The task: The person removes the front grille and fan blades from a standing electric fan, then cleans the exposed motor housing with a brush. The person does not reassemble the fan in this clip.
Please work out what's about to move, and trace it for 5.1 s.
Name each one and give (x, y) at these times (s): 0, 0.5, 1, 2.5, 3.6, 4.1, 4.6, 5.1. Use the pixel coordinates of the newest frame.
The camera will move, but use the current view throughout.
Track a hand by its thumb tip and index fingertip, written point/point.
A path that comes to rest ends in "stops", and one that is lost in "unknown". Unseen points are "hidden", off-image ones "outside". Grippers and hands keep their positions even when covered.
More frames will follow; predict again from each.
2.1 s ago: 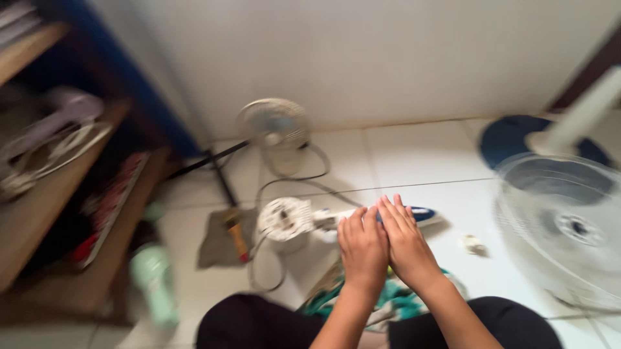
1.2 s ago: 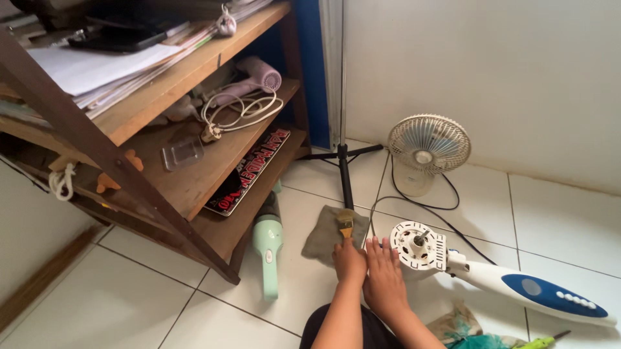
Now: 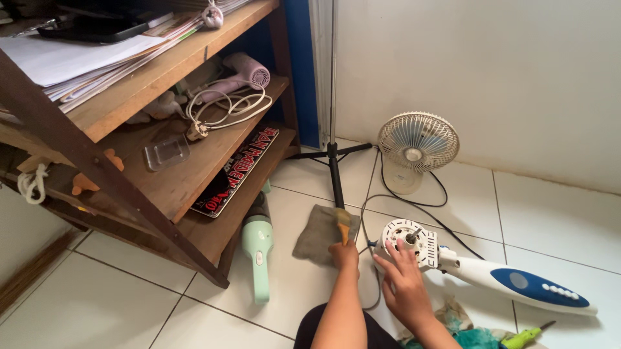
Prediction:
yellow paintbrush with red tip: (344, 231) (358, 210) (373, 233) (423, 268) (419, 265) (410, 256) (415, 264) (412, 261)
left hand: (350, 239)/(341, 245) (354, 230)/(349, 229) (353, 232)/(352, 234) (422, 271)/(417, 261) (416, 262)/(414, 254) (413, 255)/(399, 243) (423, 263)/(409, 249) (414, 258)/(402, 248)
right hand: (388, 277)/(377, 257) (402, 281)/(400, 253) (405, 290)/(399, 255) (434, 299)/(428, 264) (424, 299)/(426, 263) stops

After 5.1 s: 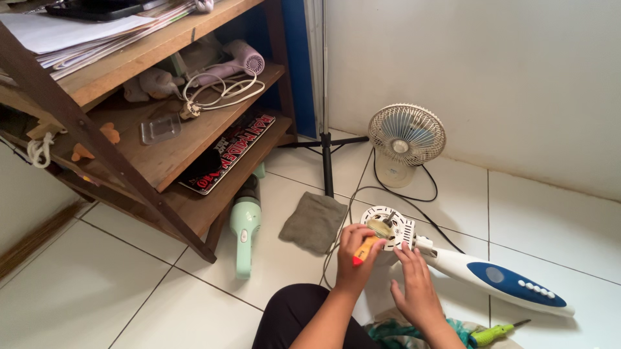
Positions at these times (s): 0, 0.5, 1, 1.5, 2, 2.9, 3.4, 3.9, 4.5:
yellow paintbrush with red tip: (372, 241) (370, 244) (373, 245) (375, 246) (381, 248) (376, 245) (382, 251) (373, 247) (377, 246)
left hand: (382, 242)/(372, 233) (381, 242)/(372, 234) (385, 243)/(375, 233) (386, 246)/(378, 234) (390, 250)/(384, 236) (384, 246)/(378, 235) (391, 253)/(386, 240) (382, 244)/(375, 234) (387, 247)/(381, 238)

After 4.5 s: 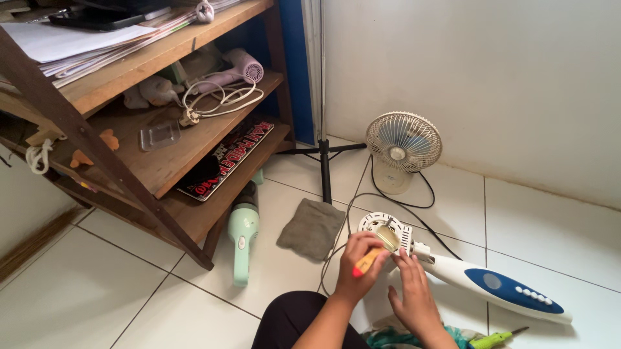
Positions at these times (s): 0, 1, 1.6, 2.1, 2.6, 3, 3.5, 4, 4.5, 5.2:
yellow paintbrush with red tip: (375, 253) (371, 249) (351, 232) (349, 232) (354, 234) (366, 239) (365, 239) (372, 242) (372, 241) (367, 240)
left hand: (384, 254)/(379, 245) (377, 251)/(371, 234) (357, 234)/(353, 226) (355, 234)/(351, 227) (362, 235)/(357, 227) (374, 242)/(369, 233) (373, 242)/(369, 233) (379, 247)/(374, 237) (378, 245)/(374, 237) (375, 243)/(370, 234)

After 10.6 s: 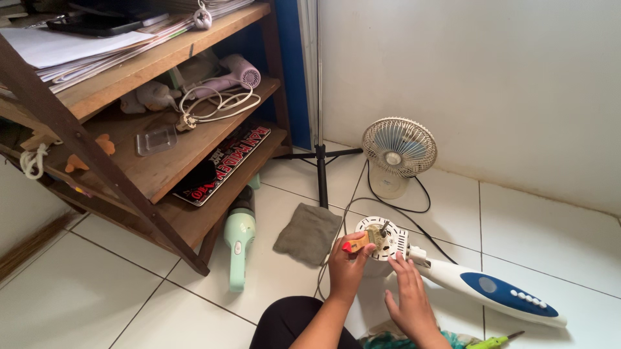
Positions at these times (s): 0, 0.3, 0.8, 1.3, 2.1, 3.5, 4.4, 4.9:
yellow paintbrush with red tip: (364, 241) (364, 242) (364, 242) (359, 237) (352, 236) (361, 238) (360, 238) (356, 238)
left hand: (373, 245)/(363, 234) (373, 245)/(363, 234) (373, 245)/(363, 234) (367, 242)/(361, 234) (359, 238)/(355, 228) (366, 239)/(364, 233) (366, 239)/(362, 233) (361, 238)/(359, 233)

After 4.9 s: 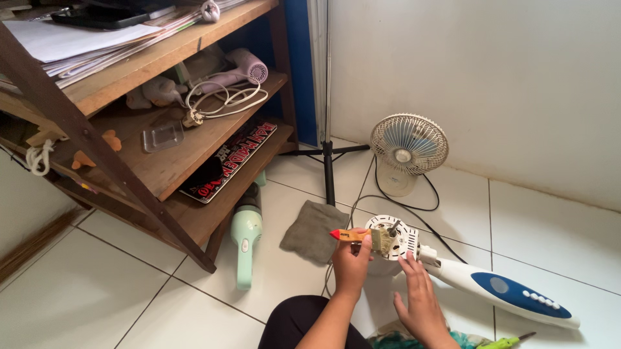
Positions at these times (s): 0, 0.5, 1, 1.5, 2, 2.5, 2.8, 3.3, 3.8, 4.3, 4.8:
yellow paintbrush with red tip: (363, 237) (361, 235) (355, 235) (367, 237) (367, 238) (369, 239) (369, 239) (368, 239) (367, 239) (370, 239) (407, 270)
left hand: (369, 236)/(366, 232) (365, 235)/(363, 231) (362, 234)/(360, 230) (373, 240)/(369, 232) (373, 241)/(369, 232) (376, 242)/(372, 233) (375, 241)/(371, 232) (374, 241)/(370, 232) (374, 241)/(369, 232) (377, 243)/(371, 234) (407, 273)/(413, 256)
right hand: (397, 296)/(401, 256) (397, 296)/(401, 257) (396, 297)/(400, 257) (396, 297)/(400, 257) (395, 297)/(399, 257) (395, 297)/(400, 257) (395, 297)/(399, 257) (395, 296)/(400, 256) (395, 297)/(399, 257) (394, 296)/(400, 257) (405, 279)/(419, 249)

